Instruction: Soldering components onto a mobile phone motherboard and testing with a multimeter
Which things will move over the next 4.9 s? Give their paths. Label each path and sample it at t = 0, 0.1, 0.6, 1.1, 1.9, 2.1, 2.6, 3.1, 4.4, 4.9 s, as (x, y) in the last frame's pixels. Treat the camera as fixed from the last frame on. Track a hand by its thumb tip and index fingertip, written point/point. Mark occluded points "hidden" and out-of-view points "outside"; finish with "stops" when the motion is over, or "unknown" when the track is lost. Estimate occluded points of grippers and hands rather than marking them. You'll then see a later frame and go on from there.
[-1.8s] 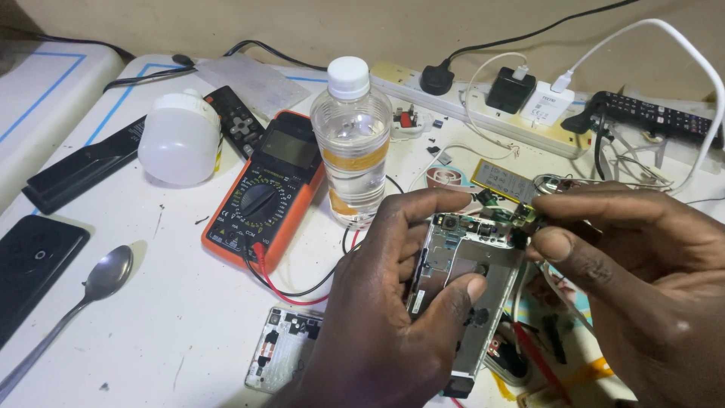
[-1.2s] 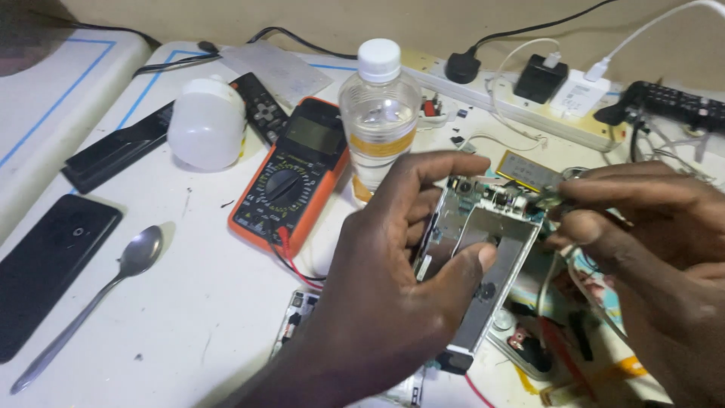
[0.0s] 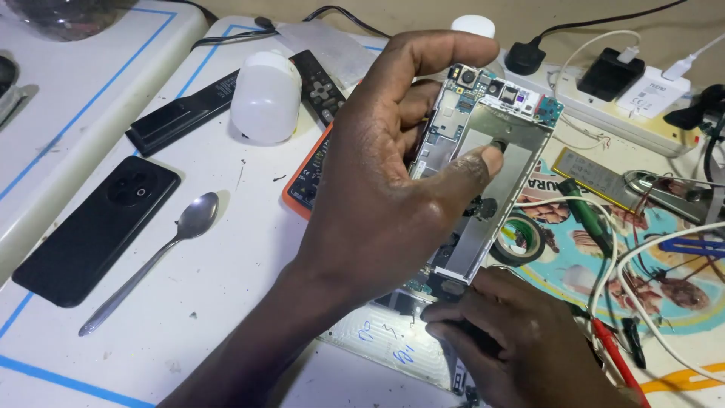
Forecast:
opened phone chassis with motherboard: (476, 181) (476, 181) (498, 195) (583, 276) (584, 285) (585, 285) (583, 281) stops
small black flex-cable component: hidden hidden (573, 251) (649, 226) (613, 231) (609, 232) (613, 234) (606, 237) (625, 233) (617, 242)
left hand: (494, 159)/(492, 61) (494, 160)/(493, 63) (515, 174)/(512, 77) (586, 272)/(628, 186) (587, 286)/(628, 201) (587, 285)/(628, 201) (584, 284)/(621, 201) (587, 283)/(624, 200) (587, 280)/(623, 198) (587, 278)/(616, 188)
right hand: (432, 329)/(429, 317) (435, 327)/(434, 317) (597, 252)/(581, 229) (691, 243)/(706, 204) (629, 247)/(636, 225) (628, 247)/(639, 225) (632, 248)/(649, 230) (625, 254)/(637, 234) (644, 249)/(659, 232) (637, 260)/(646, 244)

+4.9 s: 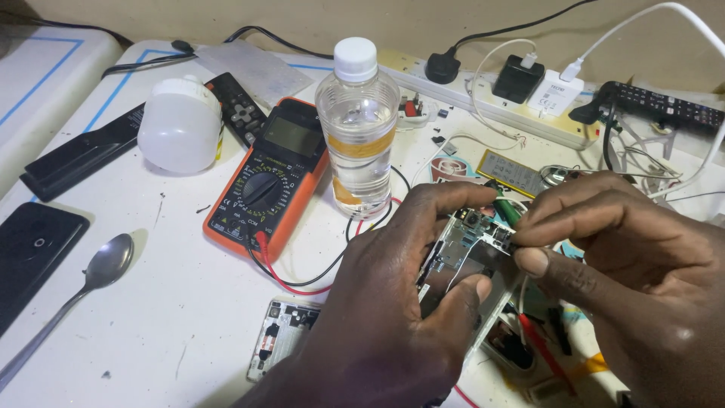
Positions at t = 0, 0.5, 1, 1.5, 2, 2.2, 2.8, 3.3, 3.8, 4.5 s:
opened phone chassis with motherboard: (469, 286) (468, 288) (468, 294) (476, 297) (477, 300) (479, 302) (482, 302) (477, 294) (466, 290) (465, 285)
small black flex-cable component: (510, 243) (498, 241) (514, 244) (507, 234) (500, 233) (502, 234) (498, 235) (493, 231) (488, 233) (485, 234)
left hand: (473, 286)/(491, 195) (475, 293)/(498, 204) (474, 278)/(495, 240) (480, 281)/(489, 270) (493, 286)/(499, 275) (495, 288)/(505, 280) (502, 289)/(510, 273) (489, 281)/(453, 229) (474, 279)/(476, 198) (466, 289)/(482, 200)
right hand: (528, 258)/(533, 242) (518, 258)/(523, 233) (530, 250)/(536, 233) (530, 245)/(532, 222) (516, 250)/(520, 226) (516, 249)/(524, 223) (516, 245)/(529, 238) (506, 249)/(509, 223) (492, 258)/(507, 228) (480, 259)/(510, 231)

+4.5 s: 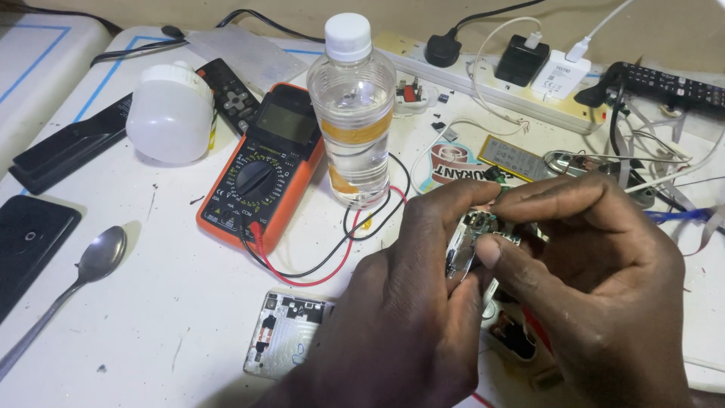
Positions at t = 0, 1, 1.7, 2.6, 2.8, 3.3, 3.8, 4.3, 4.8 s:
opened phone chassis with motherboard: (469, 278) (493, 299) (485, 301) (492, 308) (491, 308) (483, 299) (477, 301) (481, 304) (466, 304)
small black flex-cable component: (489, 223) (514, 228) (505, 251) (500, 234) (495, 241) (491, 253) (487, 242) (494, 237) (489, 236)
left hand: (470, 282)/(487, 187) (492, 273)/(493, 184) (465, 233)/(486, 186) (478, 238)/(497, 194) (488, 259)/(499, 193) (476, 271)/(489, 183) (471, 272)/(490, 189) (481, 257)/(492, 194) (474, 244)/(484, 199)
right hand: (484, 249)/(516, 220) (536, 241)/(534, 224) (531, 252)/(515, 238) (509, 252)/(519, 213) (507, 256)/(515, 219) (525, 244)/(507, 234) (496, 245)/(502, 219) (509, 239)/(508, 218) (506, 238)/(496, 218)

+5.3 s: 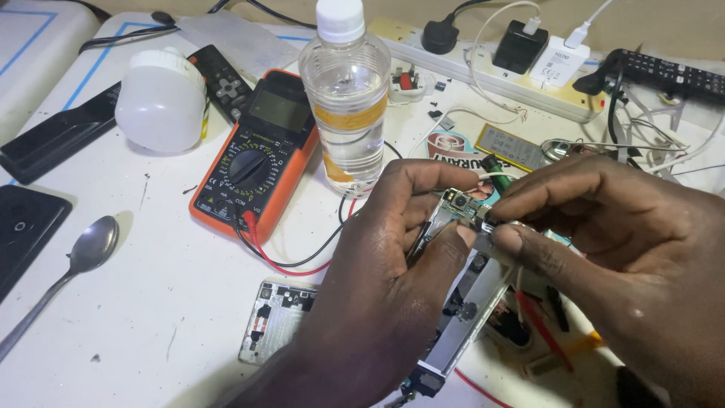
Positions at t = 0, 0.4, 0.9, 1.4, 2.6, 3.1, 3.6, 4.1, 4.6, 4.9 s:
opened phone chassis with motherboard: (459, 289) (459, 289) (460, 287) (463, 289) (478, 295) (483, 289) (484, 251) (495, 249) stops
small black flex-cable component: (485, 221) (487, 214) hidden hidden (491, 224) (554, 200) (519, 216) (519, 219) (517, 213) (519, 212)
left hand: (463, 231)/(478, 182) (460, 225)/(474, 177) (458, 222)/(467, 173) (466, 229)/(477, 178) (466, 240)/(496, 171) (468, 236)/(486, 169) (473, 232)/(484, 172) (483, 244)/(495, 177) (481, 245)/(495, 175) (482, 250)/(490, 174)
right hand: (497, 236)/(503, 213) (532, 236)/(506, 206) (510, 252)/(525, 198) (518, 245)/(527, 232) (511, 228)/(515, 208) (584, 219)/(573, 191) (508, 222)/(527, 203) (508, 228)/(530, 222) (507, 222)/(522, 213) (505, 224)/(524, 218)

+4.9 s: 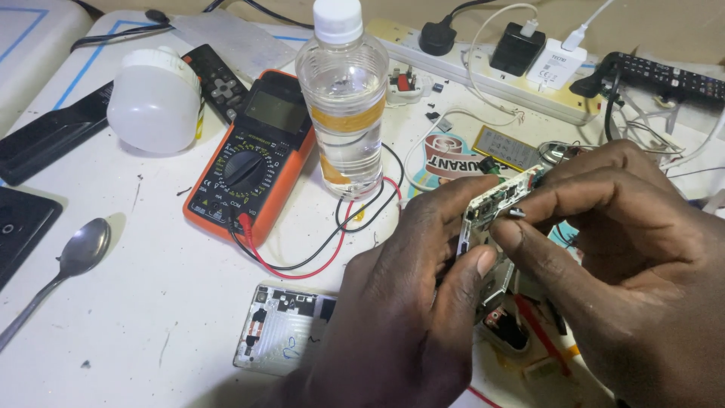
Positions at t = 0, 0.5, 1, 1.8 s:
opened phone chassis with motherboard: (491, 247) (490, 248) (495, 228) (509, 227)
small black flex-cable component: (515, 213) (506, 217) (528, 217) (541, 231)
left hand: (479, 251)/(486, 174) (482, 258)/(492, 182) (479, 253)/(498, 174) (492, 270)/(500, 177)
right hand: (501, 225)/(520, 219) (493, 229)/(514, 226) (515, 227)/(532, 209) (530, 231)/(544, 215)

